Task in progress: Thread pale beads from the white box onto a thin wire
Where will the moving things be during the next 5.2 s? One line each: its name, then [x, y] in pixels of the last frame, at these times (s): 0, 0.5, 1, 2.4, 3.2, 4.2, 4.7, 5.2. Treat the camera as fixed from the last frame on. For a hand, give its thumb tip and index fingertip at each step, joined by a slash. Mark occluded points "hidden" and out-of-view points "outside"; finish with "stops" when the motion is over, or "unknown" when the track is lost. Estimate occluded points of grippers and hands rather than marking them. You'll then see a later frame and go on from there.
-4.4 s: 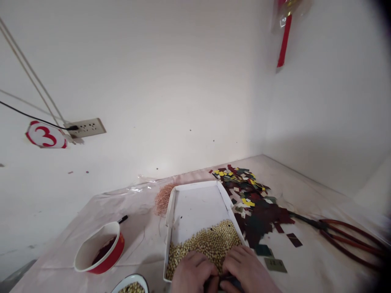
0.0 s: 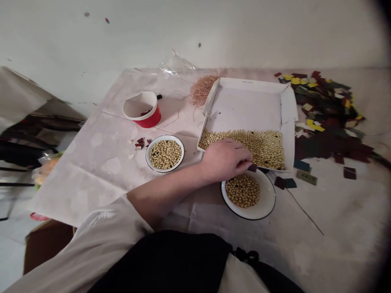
thin dark wire: [296, 200] [298, 202] [300, 197] [273, 177] [272, 174] [274, 168] [270, 169] [269, 170]

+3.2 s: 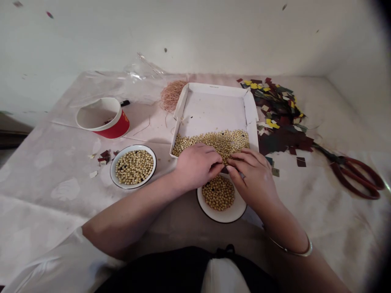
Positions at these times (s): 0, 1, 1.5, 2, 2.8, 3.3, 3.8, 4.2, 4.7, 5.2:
right hand: [230, 167]/[227, 162] [233, 166]/[231, 166] [230, 167]/[228, 169] [228, 169]/[228, 171] [227, 170]/[224, 164] [232, 166]/[227, 165] [228, 169]/[228, 172] [228, 169]/[226, 172] stops

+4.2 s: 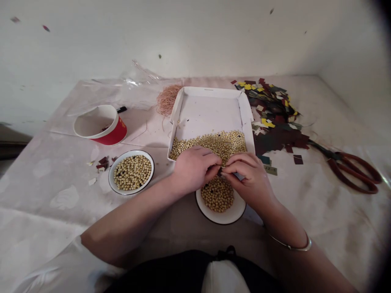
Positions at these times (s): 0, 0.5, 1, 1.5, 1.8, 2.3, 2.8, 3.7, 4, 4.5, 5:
right hand: [225, 171]/[224, 174] [224, 171]/[224, 174] [222, 173]/[222, 175] [222, 174]/[223, 166] [222, 174]/[222, 169] [219, 175]/[221, 168] [220, 172]/[220, 168] [230, 166]/[226, 168] [231, 167]/[228, 168] [222, 168]/[221, 174] [224, 167]/[222, 174]

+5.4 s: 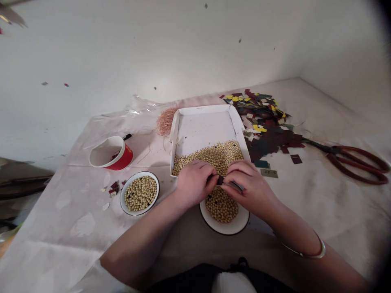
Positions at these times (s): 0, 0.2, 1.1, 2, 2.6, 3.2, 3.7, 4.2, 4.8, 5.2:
right hand: [224, 184]/[225, 187] [223, 182]/[224, 170] [224, 182]/[222, 178] [222, 183]/[222, 178] [223, 183]/[222, 178] [223, 182]/[224, 178] [226, 181]/[226, 180] [232, 176]/[227, 176] [224, 179]/[223, 184] [223, 179]/[223, 185]

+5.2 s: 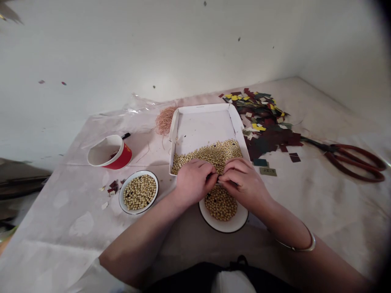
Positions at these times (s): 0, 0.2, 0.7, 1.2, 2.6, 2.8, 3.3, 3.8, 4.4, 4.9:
thin dark wire: hidden hidden hidden [235, 181] [237, 179] [238, 178] [245, 174] [273, 202] stops
right hand: [222, 177]/[222, 183] [222, 176]/[222, 180] [222, 180]/[224, 184] [222, 178]/[225, 183] [227, 176]/[226, 177] [230, 175]/[228, 178] [235, 170]/[232, 168] [222, 177]/[221, 181] stops

